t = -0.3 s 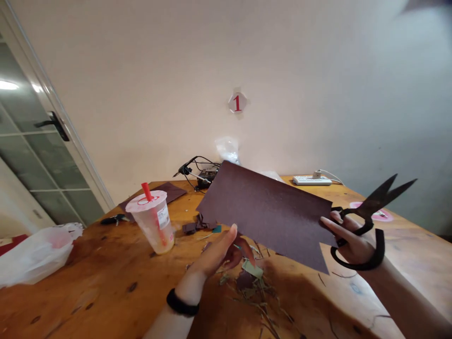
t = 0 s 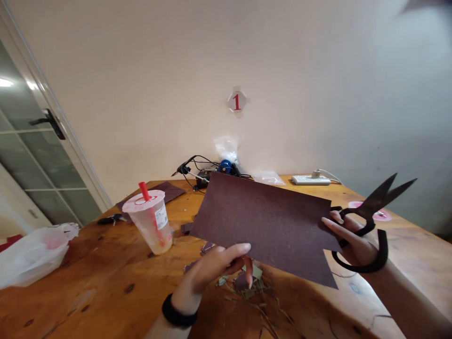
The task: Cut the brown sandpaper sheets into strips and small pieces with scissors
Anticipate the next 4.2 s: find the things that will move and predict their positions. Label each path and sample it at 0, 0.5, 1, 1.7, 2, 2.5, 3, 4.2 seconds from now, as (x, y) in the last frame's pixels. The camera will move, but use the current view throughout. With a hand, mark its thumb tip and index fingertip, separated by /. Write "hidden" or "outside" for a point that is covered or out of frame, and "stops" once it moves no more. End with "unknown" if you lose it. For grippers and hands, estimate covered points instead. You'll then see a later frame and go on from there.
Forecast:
large brown sandpaper sheet: (265, 224) (210, 203) (188, 202) (199, 209) (197, 209) (197, 208) (199, 212) (194, 218)
black-handled scissors: (367, 217) (345, 224) (295, 248) (292, 250) (292, 249) (292, 249) (299, 247) (303, 245)
left hand: (247, 239)/(251, 286) (230, 216)/(240, 259) (220, 210)/(230, 250) (233, 216)/(241, 254) (234, 216)/(242, 255) (235, 215)/(242, 254) (242, 220)/(247, 261) (247, 224)/(246, 257)
right hand: (321, 222)/(337, 228) (313, 221)/(317, 234) (289, 271)/(277, 260) (285, 260)/(270, 250) (286, 259)/(269, 247) (284, 256)/(271, 250) (286, 248)/(295, 267) (292, 242)/(309, 270)

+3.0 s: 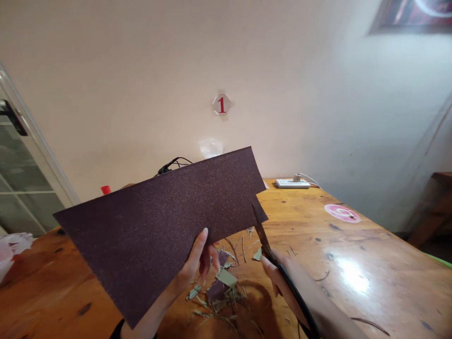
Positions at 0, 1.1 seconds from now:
right hand: (258, 257)/(267, 276) (263, 250)/(279, 279)

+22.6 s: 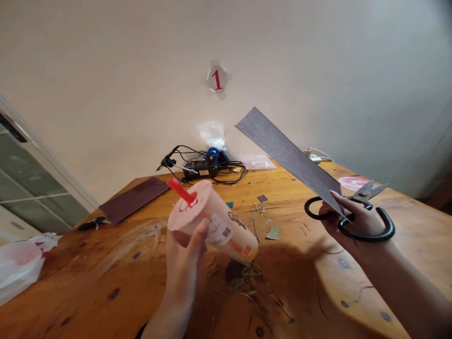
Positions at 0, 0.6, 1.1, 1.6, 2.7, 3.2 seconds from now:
large brown sandpaper sheet: (291, 157) (290, 157) (288, 160) (279, 170) (255, 227) (257, 228)
black-handled scissors: (353, 204) (352, 205) (353, 206) (352, 206) (333, 201) (332, 200)
plastic drink cup with red straw: (212, 224) (166, 221) (134, 218) (127, 220) stops
right hand: (329, 194)/(337, 198) (328, 196)/(337, 200) (327, 196)/(338, 200) (319, 197)/(326, 196) (298, 204)/(305, 212) (297, 205)/(300, 208)

